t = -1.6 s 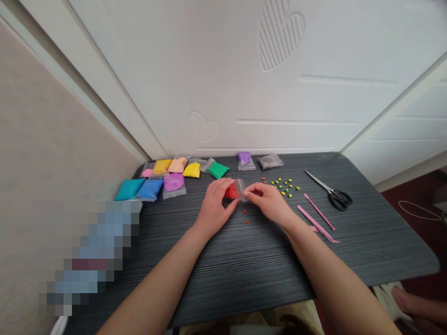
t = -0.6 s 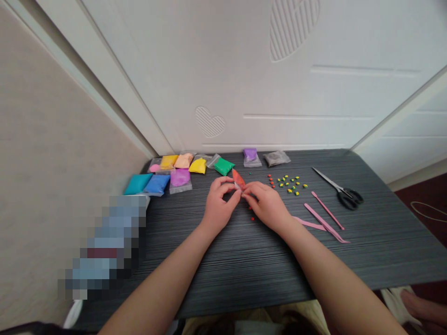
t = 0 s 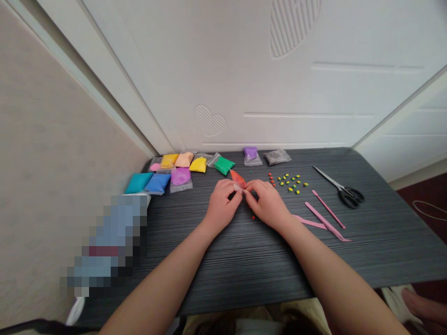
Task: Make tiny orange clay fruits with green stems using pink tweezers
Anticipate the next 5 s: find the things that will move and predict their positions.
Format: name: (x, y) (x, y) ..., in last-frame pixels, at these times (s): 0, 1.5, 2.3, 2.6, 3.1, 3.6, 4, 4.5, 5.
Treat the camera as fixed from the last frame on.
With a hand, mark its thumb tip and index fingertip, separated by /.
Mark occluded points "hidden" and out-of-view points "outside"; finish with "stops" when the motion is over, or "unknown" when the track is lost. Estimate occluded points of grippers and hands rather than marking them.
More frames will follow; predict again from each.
zip bag of orange clay: (238, 180) (243, 186) (244, 192) stops
left hand: (242, 191)/(246, 193) (239, 187)/(244, 180) (242, 191)/(247, 187) (240, 189)/(245, 187) (238, 187)/(244, 185) (241, 189)/(246, 189) stops
right hand: (247, 193)/(246, 194) (257, 189)/(249, 181) (253, 193)/(246, 189) (252, 193)/(246, 187) (250, 196)/(243, 187) (251, 195)/(245, 193) stops

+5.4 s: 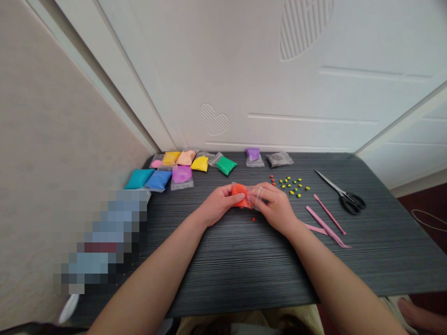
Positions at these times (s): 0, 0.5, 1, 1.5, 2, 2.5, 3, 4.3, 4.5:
zip bag of orange clay: (244, 196) (231, 182) (230, 179) stops
left hand: (246, 196)/(250, 192) (228, 181)/(232, 178) (226, 178)/(231, 175) stops
right hand: (252, 198)/(245, 196) (278, 179)/(271, 176) (274, 183)/(273, 184) (269, 188)/(262, 187) (275, 190)/(270, 186) (288, 184)/(284, 186) (287, 187)/(282, 183) (253, 209)/(250, 209) (253, 210)/(249, 210)

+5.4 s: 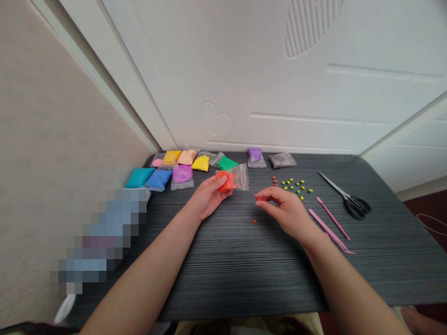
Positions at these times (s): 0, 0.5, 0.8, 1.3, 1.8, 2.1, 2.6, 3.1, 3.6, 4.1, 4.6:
zip bag of orange clay: (230, 180) (231, 180) (231, 179) (231, 179) (231, 179) (233, 179) (236, 184) (242, 195) (242, 196) (241, 199) (243, 201)
left hand: (227, 179)/(232, 176) (227, 178)/(233, 176) (227, 179)/(231, 175) (227, 178)/(231, 175) (227, 178)/(232, 174) (228, 178)/(232, 176) (232, 182)/(234, 179) (240, 198)/(240, 191) (241, 196)/(244, 191) (241, 202)/(249, 198) (243, 205)/(249, 198)
right hand: (259, 204)/(255, 199) (261, 200)/(263, 204) (257, 205)/(255, 204) (257, 206)/(253, 208) (255, 210)/(251, 209) (256, 212)/(251, 209) (261, 201)/(257, 200) (255, 201)/(248, 193) (260, 200)/(249, 198) stops

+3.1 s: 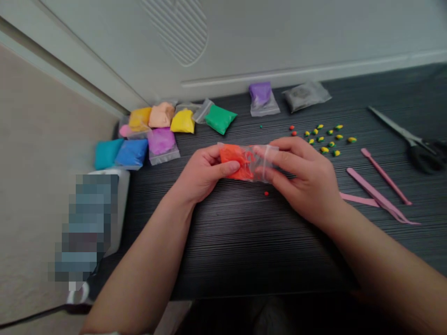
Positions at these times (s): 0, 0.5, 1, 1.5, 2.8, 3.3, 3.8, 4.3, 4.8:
zip bag of orange clay: (244, 163) (245, 163) (244, 169) (246, 171) (248, 173) (227, 147) (227, 143) (211, 138) (212, 139)
left hand: (242, 167)/(240, 156) (242, 164)/(246, 155) (244, 174)/(255, 166) (246, 177)/(256, 166) (248, 179)/(251, 167) (222, 151)/(225, 142) (226, 151)/(225, 139) (221, 152)/(220, 134) (220, 151)/(219, 134)
right hand: (266, 170)/(254, 158) (274, 166)/(256, 165) (263, 172)/(251, 161) (264, 173)/(253, 166) (260, 178)/(249, 176) (307, 146)/(295, 145) (294, 158)/(293, 155) (312, 144)/(292, 140) (274, 192)/(263, 192)

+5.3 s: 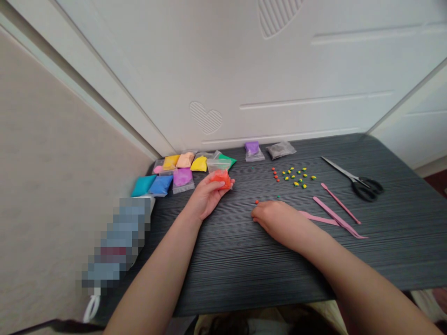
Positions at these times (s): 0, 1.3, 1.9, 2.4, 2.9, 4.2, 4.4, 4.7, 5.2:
zip bag of orange clay: (221, 175) (220, 178) (221, 176) (220, 176) (221, 176) (222, 182) (224, 185) (226, 188) (225, 191)
tiny orange clay ball: (254, 218) (252, 219) (245, 223) (243, 226) (231, 220) (246, 204) (248, 207) (248, 210) (251, 220)
left hand: (225, 184)/(225, 173) (225, 185)/(224, 174) (226, 184)/(225, 174) (225, 184)/(225, 173) (226, 184)/(225, 174) (221, 176)/(224, 173) (221, 176)/(227, 179) (222, 177)/(228, 175) (226, 180)/(228, 180)
right hand: (256, 218)/(257, 222) (254, 218)/(255, 221) (249, 221)/(245, 224) (245, 225)/(250, 222) (244, 226)/(229, 223) (252, 206)/(246, 204) (251, 208)/(248, 202) (251, 211)/(249, 212) (252, 220)/(252, 218)

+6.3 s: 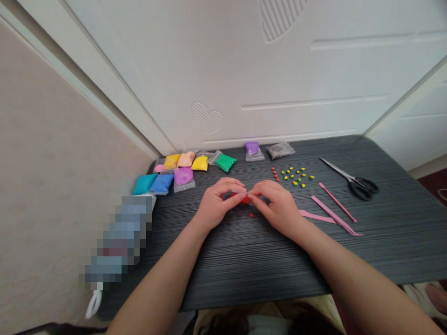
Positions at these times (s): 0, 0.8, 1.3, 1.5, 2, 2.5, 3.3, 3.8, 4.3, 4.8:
zip bag of orange clay: (244, 198) (242, 195) (243, 199) (244, 200) (243, 199) (243, 196) (214, 177) stops
tiny orange clay ball: (251, 215) (251, 215) (251, 215) (251, 215) (251, 215) (251, 215) (251, 215) (250, 210) (244, 199) (255, 192)
left hand: (244, 196)/(247, 195) (239, 192)/(241, 192) (238, 193)/(239, 193) (241, 195)/(243, 194) (242, 195)/(244, 195) (238, 191)/(240, 192) (203, 170)/(206, 171) (201, 170)/(198, 167) (196, 171)/(190, 164) (194, 171)/(192, 165)
right hand: (252, 198)/(249, 200) (255, 194)/(252, 195) (254, 196)/(251, 195) (254, 196)/(251, 198) (254, 197)/(250, 198) (257, 194)/(254, 194) (252, 217)/(248, 213) (253, 212)/(249, 213) (253, 205)/(243, 201) (261, 195)/(254, 198)

